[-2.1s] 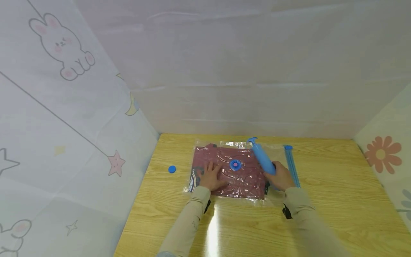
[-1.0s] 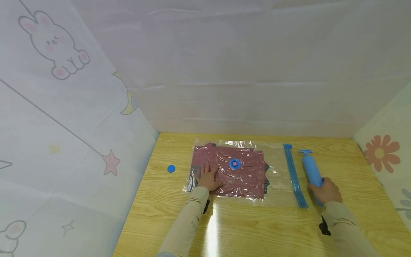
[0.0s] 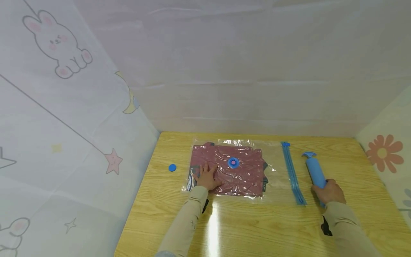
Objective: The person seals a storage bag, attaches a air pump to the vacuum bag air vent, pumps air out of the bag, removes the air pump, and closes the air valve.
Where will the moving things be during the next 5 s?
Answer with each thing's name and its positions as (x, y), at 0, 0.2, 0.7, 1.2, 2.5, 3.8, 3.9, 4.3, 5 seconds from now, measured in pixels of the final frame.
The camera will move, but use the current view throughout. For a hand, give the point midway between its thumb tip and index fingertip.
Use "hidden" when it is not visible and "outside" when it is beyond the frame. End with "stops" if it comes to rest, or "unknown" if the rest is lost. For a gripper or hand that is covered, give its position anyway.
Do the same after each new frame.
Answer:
right hand: (328, 183) (327, 183) (323, 177) (305, 167) (269, 182) stops

